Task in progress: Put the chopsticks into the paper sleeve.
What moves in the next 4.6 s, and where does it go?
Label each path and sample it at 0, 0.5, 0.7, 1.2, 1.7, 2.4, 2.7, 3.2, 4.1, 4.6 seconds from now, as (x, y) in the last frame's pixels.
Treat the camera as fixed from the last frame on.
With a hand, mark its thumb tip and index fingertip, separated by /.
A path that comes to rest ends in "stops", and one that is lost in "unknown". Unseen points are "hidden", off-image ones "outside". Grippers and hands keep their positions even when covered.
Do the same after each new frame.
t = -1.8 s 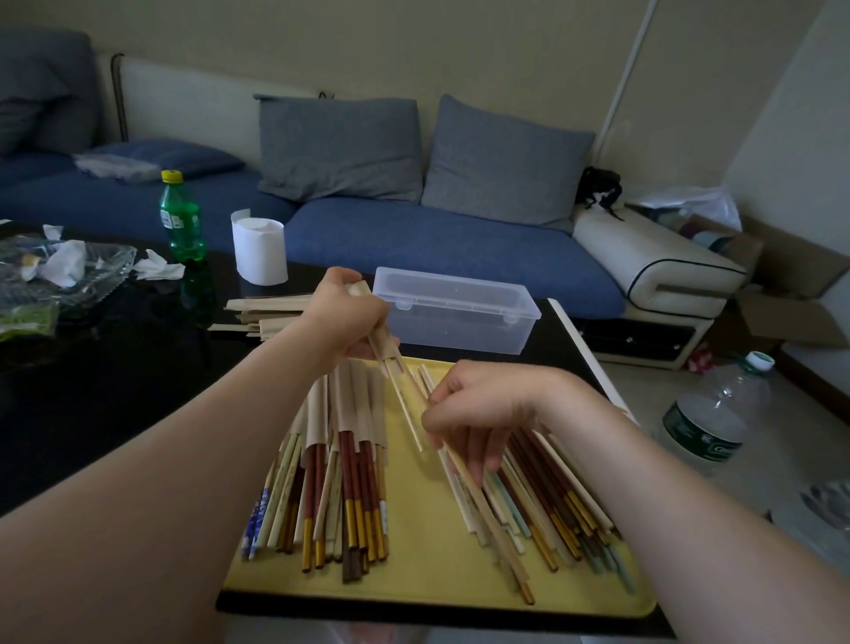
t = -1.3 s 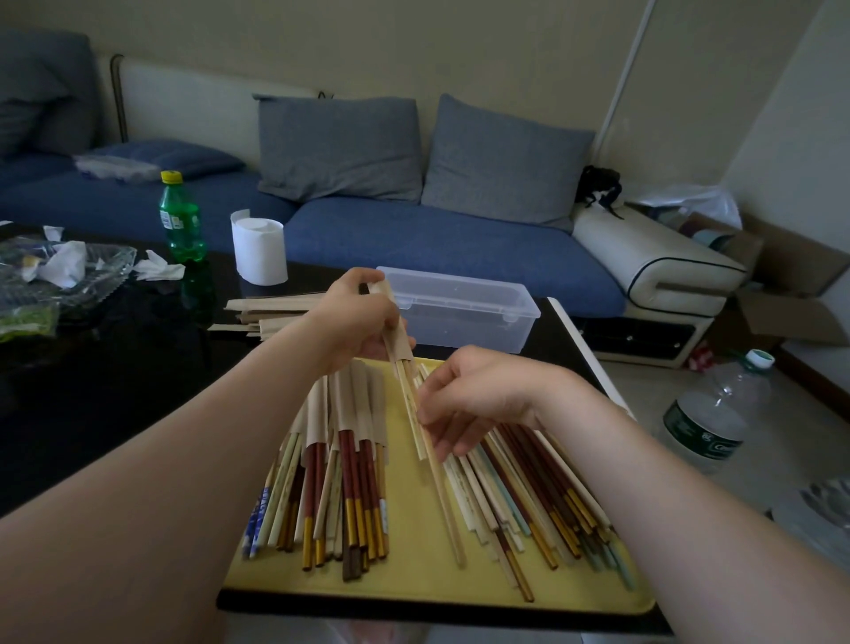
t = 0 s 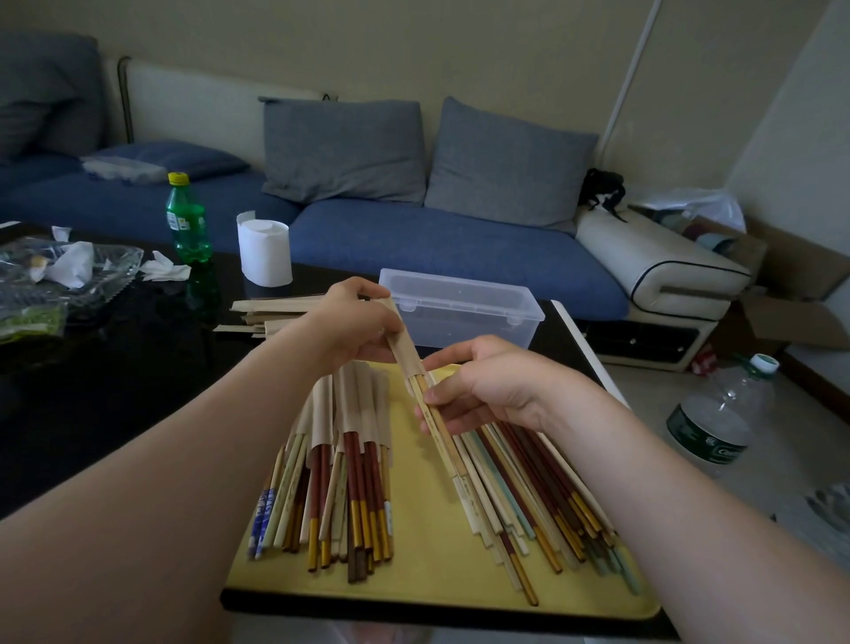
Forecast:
brown paper sleeve: (400, 340) (357, 394) (328, 393) (304, 404) (304, 404) hidden hidden hidden hidden hidden
light wooden chopstick: (426, 408) (356, 463) (321, 475) (289, 475) (289, 475) hidden hidden hidden hidden hidden
light wooden chopstick: (433, 409) (366, 463) (331, 475) (298, 474) (298, 474) hidden hidden hidden hidden hidden
brown paper sleeve: hidden hidden hidden hidden hidden (345, 305) (381, 331) (412, 316) (427, 345) (437, 358)
pale bamboo chopstick: hidden hidden hidden hidden hidden hidden hidden (478, 397) (528, 362) (468, 366)
left hand: (401, 333)/(392, 299) (363, 319)/(355, 315) (336, 328)/(319, 311) (321, 333)/(318, 317) (344, 340)/(350, 330) (341, 353)/(351, 340) (360, 338)/(366, 327) (401, 336)/(403, 336) (432, 368)/(417, 359) (455, 374)/(438, 369)
right hand: (428, 401)/(424, 370) (358, 425)/(363, 428) (324, 427)/(343, 410) (345, 374)/(345, 405) (401, 352)/(410, 369) (431, 438)/(446, 409) (433, 433)/(447, 416) (462, 368)/(460, 370) (498, 351)/(507, 377) (480, 365)/(471, 299)

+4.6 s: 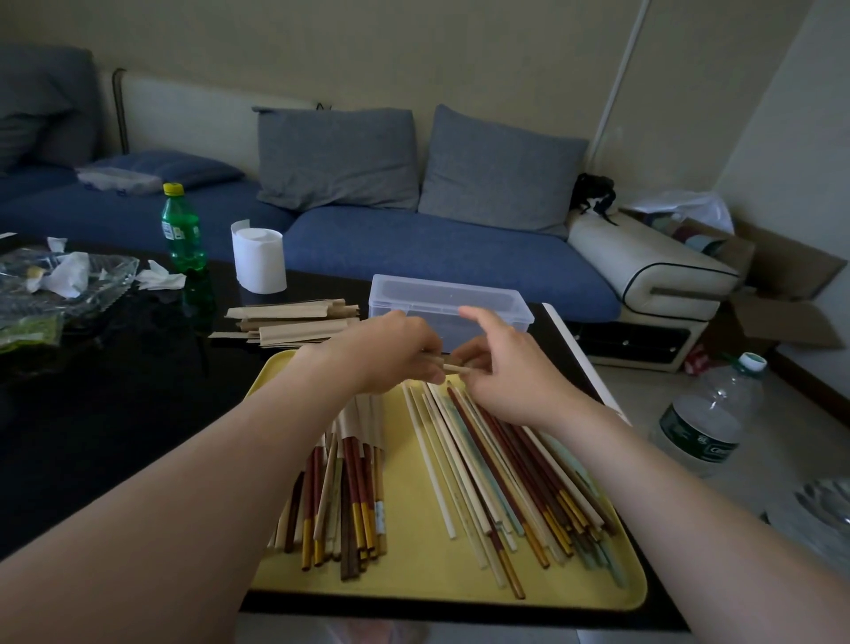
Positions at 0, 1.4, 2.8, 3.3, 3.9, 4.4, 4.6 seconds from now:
brown paper sleeve: (428, 361) (407, 313) (384, 325) (391, 308) (420, 329) (361, 385) (334, 393)
pale bamboo chopstick: (458, 368) (447, 357) (387, 381) (401, 372) (420, 399) (368, 455) (332, 460)
pale bamboo chopstick: hidden (427, 455) (431, 407) (439, 434) (429, 399) (376, 455) (341, 460)
left hand: (445, 376)/(429, 372) (401, 297)/(372, 262) (391, 329)/(377, 323) (397, 307)/(390, 309) (429, 337)/(425, 344) (345, 316)/(337, 320) (328, 336)/(317, 317)
right hand: (469, 367)/(460, 303) (472, 359)/(458, 331) (435, 418)/(439, 422) (444, 438)/(432, 452) (426, 380)/(438, 356) (381, 421)/(378, 429) (350, 423)/(355, 431)

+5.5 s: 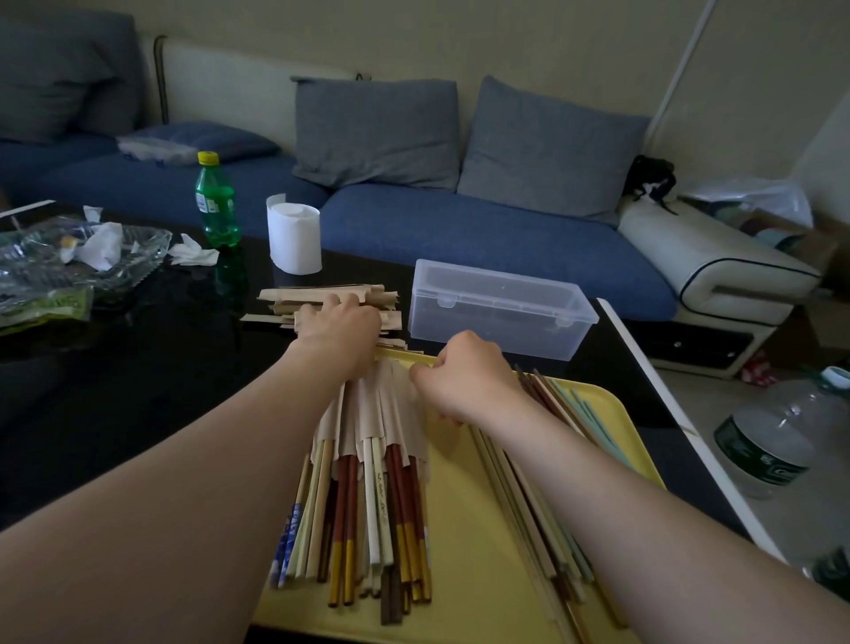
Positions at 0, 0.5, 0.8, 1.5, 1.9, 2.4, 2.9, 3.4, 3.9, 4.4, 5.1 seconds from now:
brown paper sleeve: (385, 320) (402, 330) (436, 284) (466, 346) (460, 342) (456, 342) (478, 337) (470, 299) (463, 308) (456, 331) (458, 330)
pale wooden chopstick: hidden hidden hidden (536, 432) (516, 377) (516, 375) (519, 396) (506, 396) (501, 403) (453, 414) (451, 413)
pale wooden chopstick: hidden hidden hidden hidden hidden hidden hidden hidden hidden (518, 510) (489, 504)
left hand: (358, 350)/(368, 326) (390, 326)/(386, 320) (419, 301)/(415, 290) (459, 350)/(462, 331) (441, 348)/(457, 326) (445, 352)/(470, 330) (478, 343)/(504, 333) (486, 313)/(464, 289) (481, 329)/(466, 315) (464, 350)/(450, 330) (464, 349)/(459, 341)
right hand: (418, 366)/(435, 386) (453, 361)/(459, 384) (491, 437)/(498, 438) (512, 375)/(519, 395) (524, 374)/(545, 398) (530, 371)/(555, 386) (511, 387)/(509, 347) (494, 368)/(512, 333) (501, 406)/(499, 357) (506, 447)/(508, 452) (485, 451)/(495, 457)

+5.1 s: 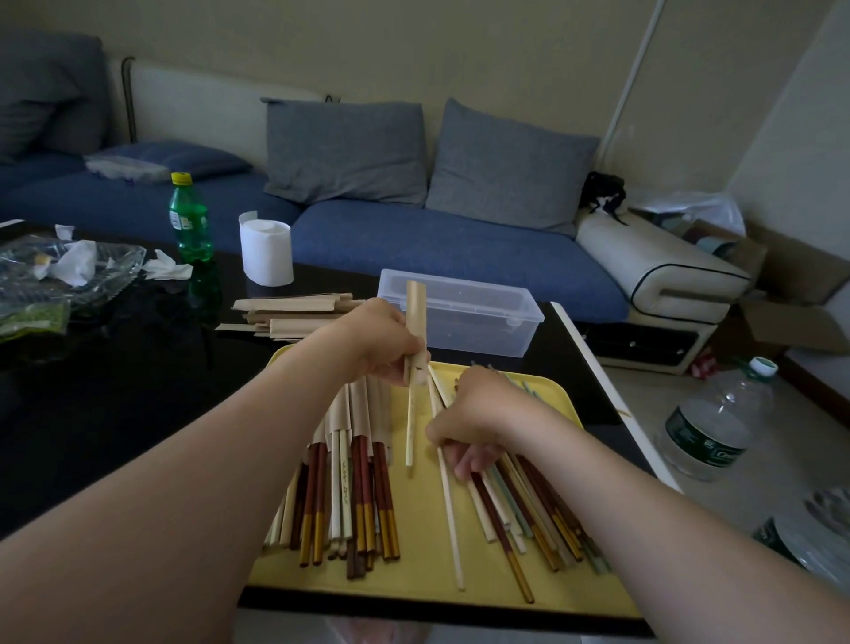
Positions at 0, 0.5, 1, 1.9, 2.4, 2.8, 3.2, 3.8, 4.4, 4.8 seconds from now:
brown paper sleeve: (417, 331) (393, 299) (403, 294) (401, 292) (413, 304) (409, 311) (421, 337) (346, 379) (339, 387) (339, 387)
pale wooden chopstick: (412, 404) (405, 368) (410, 367) (401, 366) (414, 373) (420, 378) (419, 403) (332, 448) (322, 456) (322, 456)
pale wooden chopstick: (445, 481) (455, 458) (436, 460) (439, 449) (431, 426) (430, 402) (428, 403) (340, 448) (331, 457) (331, 457)
left hand: (422, 346)/(418, 340) (405, 312)/(399, 310) (410, 305)/(407, 306) (408, 304)/(406, 305) (421, 316)/(419, 321) (416, 323)/(416, 326) (426, 346)/(421, 352) (311, 339)/(314, 317) (336, 345)/(345, 331) (345, 312)/(346, 304)
right hand: (442, 435)/(451, 440) (434, 414)/(438, 423) (428, 412)/(427, 417) (428, 403)/(426, 410) (427, 383)/(425, 389) (432, 421)/(435, 384) (419, 375)/(420, 373) (337, 421)/(355, 428) (382, 362)/(391, 389) (430, 367)/(432, 386)

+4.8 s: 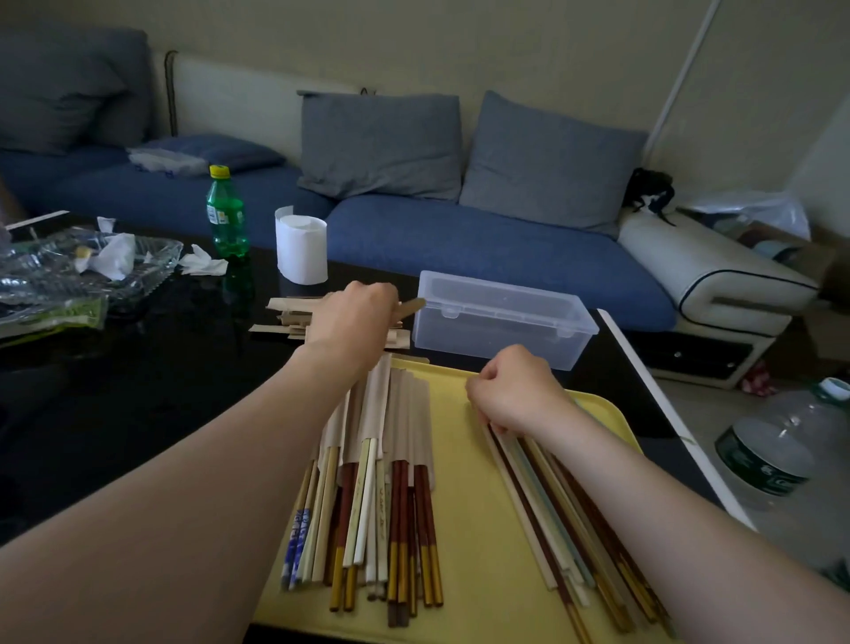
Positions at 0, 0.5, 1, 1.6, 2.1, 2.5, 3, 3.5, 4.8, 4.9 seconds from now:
brown paper sleeve: (401, 311) (470, 323) (469, 350) (464, 345) (477, 384) (473, 372) (490, 361) (453, 309) stops
tan wooden chopstick: (521, 511) (512, 502) (548, 422) (528, 379) (564, 395) (527, 388) (525, 385) (480, 394) (451, 383) (463, 383)
left hand: (385, 317)/(386, 309) (462, 338)/(458, 326) (482, 373)/(465, 365) (484, 362)/(470, 352) (500, 404)/(486, 401) (493, 387)/(482, 377) (514, 347)/(494, 290) (473, 310)/(452, 308) (456, 313)/(454, 316) (463, 314)/(461, 317)
right hand: (475, 381)/(477, 402) (492, 481)/(512, 471) (530, 366)/(537, 390) (539, 362)/(557, 398) (512, 378)/(519, 353) (568, 379)/(539, 363) (545, 386)/(521, 369) (516, 395)/(500, 400) (509, 453)/(502, 462) (501, 440)/(492, 448)

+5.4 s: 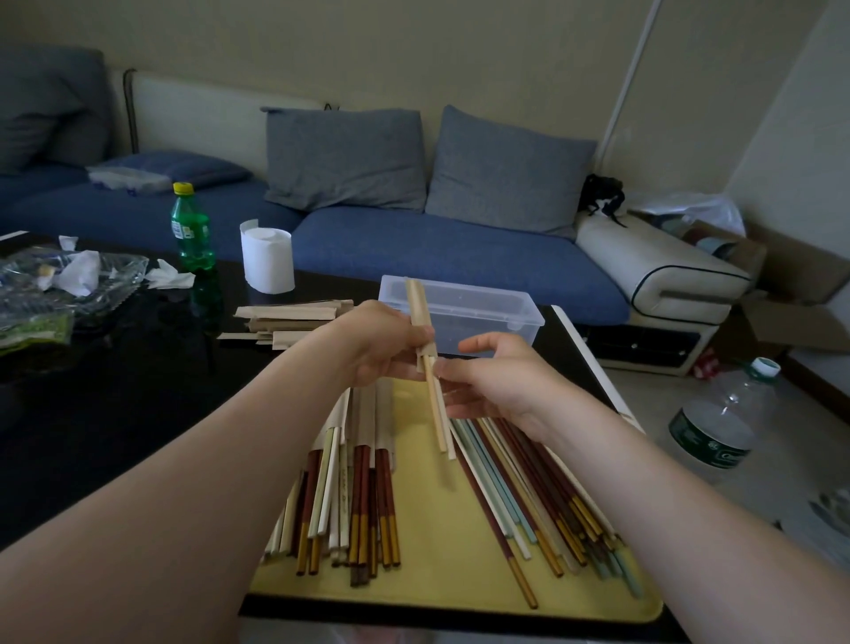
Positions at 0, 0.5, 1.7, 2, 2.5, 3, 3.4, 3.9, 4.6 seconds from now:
brown paper sleeve: (422, 323) (393, 339) (344, 400) (344, 400) hidden hidden hidden hidden hidden
tan wooden chopstick: (433, 394) (396, 399) (321, 460) (321, 460) (321, 460) (321, 460) (321, 460) (321, 460) hidden
tan wooden chopstick: (440, 398) (405, 399) (330, 460) (330, 460) (330, 460) (330, 460) (330, 460) (330, 460) hidden
brown paper sleeve: hidden hidden (365, 322) (398, 312) (418, 331) (434, 320) (449, 339) (454, 350) (441, 368)
red chopstick with gold end: (485, 503) (485, 503) (485, 503) (485, 503) (457, 481) (537, 353) (555, 367) (557, 362) (476, 376)
left hand: (431, 336)/(425, 338) (394, 343)/(389, 347) (344, 330)/(345, 320) (407, 323)/(382, 313) (432, 321)/(425, 358) (450, 326)/(440, 325) (454, 344)/(444, 349) (457, 354)/(448, 358) (460, 356)/(455, 361)
right hand: (434, 372)/(456, 349) (396, 388)/(401, 382) (420, 372)/(426, 388) (460, 413)/(463, 419) (439, 427)/(453, 433) (505, 324)/(509, 354) (514, 350)/(527, 374) (511, 352)/(524, 374) (491, 374)/(459, 339)

